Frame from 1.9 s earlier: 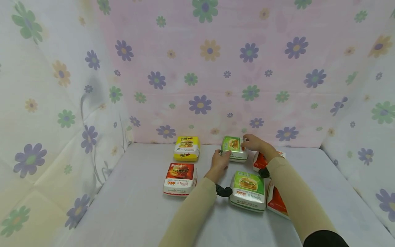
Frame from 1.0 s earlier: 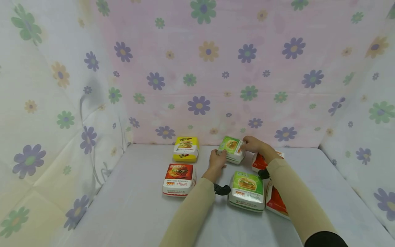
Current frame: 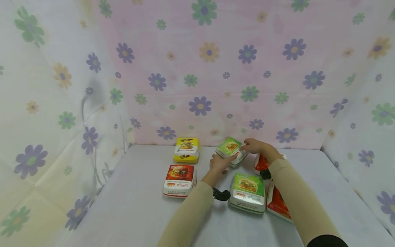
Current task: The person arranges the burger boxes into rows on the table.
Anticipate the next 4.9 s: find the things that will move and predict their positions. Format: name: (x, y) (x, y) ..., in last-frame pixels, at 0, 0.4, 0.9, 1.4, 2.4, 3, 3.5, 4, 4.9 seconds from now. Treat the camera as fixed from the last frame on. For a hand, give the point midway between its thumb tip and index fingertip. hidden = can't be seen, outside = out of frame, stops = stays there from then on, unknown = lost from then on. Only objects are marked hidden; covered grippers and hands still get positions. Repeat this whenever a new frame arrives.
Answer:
green and white burger box: (231, 150) (231, 150) (231, 150) (230, 150) (230, 151) (230, 150) (223, 149) stops
left hand: (221, 155) (222, 156) (220, 155) (218, 152) (218, 152) (217, 153) (211, 151) stops
right hand: (237, 145) (235, 149) (235, 156) (233, 155) (233, 157) (234, 158) (228, 156) (225, 158) (230, 156)

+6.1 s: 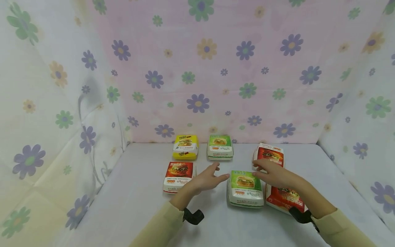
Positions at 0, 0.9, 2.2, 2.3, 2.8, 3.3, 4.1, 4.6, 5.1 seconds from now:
green and white burger box: (246, 188) (246, 188) (246, 188) (246, 188) (246, 187) (241, 183) (230, 177) (226, 176) (225, 177)
left hand: (220, 169) (226, 183) (228, 185) (228, 185) (228, 184) (224, 179) (213, 172) (208, 170) (207, 171)
right hand: (247, 169) (255, 178) (252, 181) (252, 181) (251, 181) (246, 174) (236, 171) (231, 171) (231, 171)

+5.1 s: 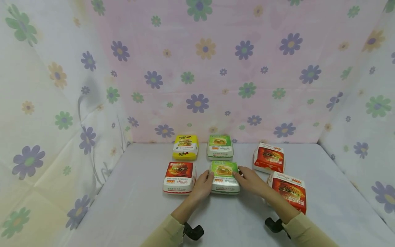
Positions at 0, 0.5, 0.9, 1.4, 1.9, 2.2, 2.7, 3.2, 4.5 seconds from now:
left hand: (207, 171) (207, 172) (208, 172) (205, 172) (205, 172) (204, 172) (206, 176) (210, 181) (232, 174)
right hand: (230, 171) (230, 171) (230, 171) (228, 170) (229, 170) (229, 173) (231, 178) (233, 185) (245, 193)

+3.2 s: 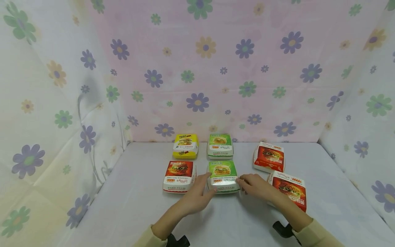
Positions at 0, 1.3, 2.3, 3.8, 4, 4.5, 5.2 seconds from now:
left hand: (211, 180) (232, 173) (248, 160) (254, 159) stops
right hand: (233, 184) (245, 193) (273, 161) (275, 152) (276, 152) (276, 154) (278, 156)

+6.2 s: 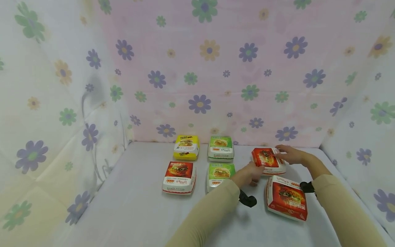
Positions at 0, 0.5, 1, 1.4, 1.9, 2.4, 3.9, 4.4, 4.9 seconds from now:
red and white burger box: (268, 161) (268, 159) (268, 159) (268, 159) (267, 159) (266, 160) (265, 159) (264, 148) (259, 146)
left hand: (254, 165) (248, 159) (251, 162) (260, 169) (256, 165) (252, 161) (253, 162) (252, 152) (245, 148)
right hand: (271, 152) (277, 159) (278, 154) (274, 155) (274, 161) (274, 166) (270, 169) (269, 159) (265, 156)

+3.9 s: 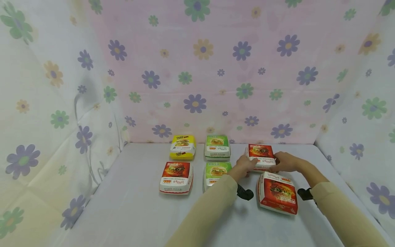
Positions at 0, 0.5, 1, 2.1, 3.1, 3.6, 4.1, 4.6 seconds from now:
red and white burger box: (261, 156) (260, 145) (255, 144) (255, 147) stops
left hand: (249, 160) (248, 150) (241, 146) (248, 152) (258, 185) (261, 192) (260, 192) (257, 186)
right hand: (266, 166) (265, 156) (261, 154) (275, 160) (282, 177) (281, 181) (281, 182) (287, 193)

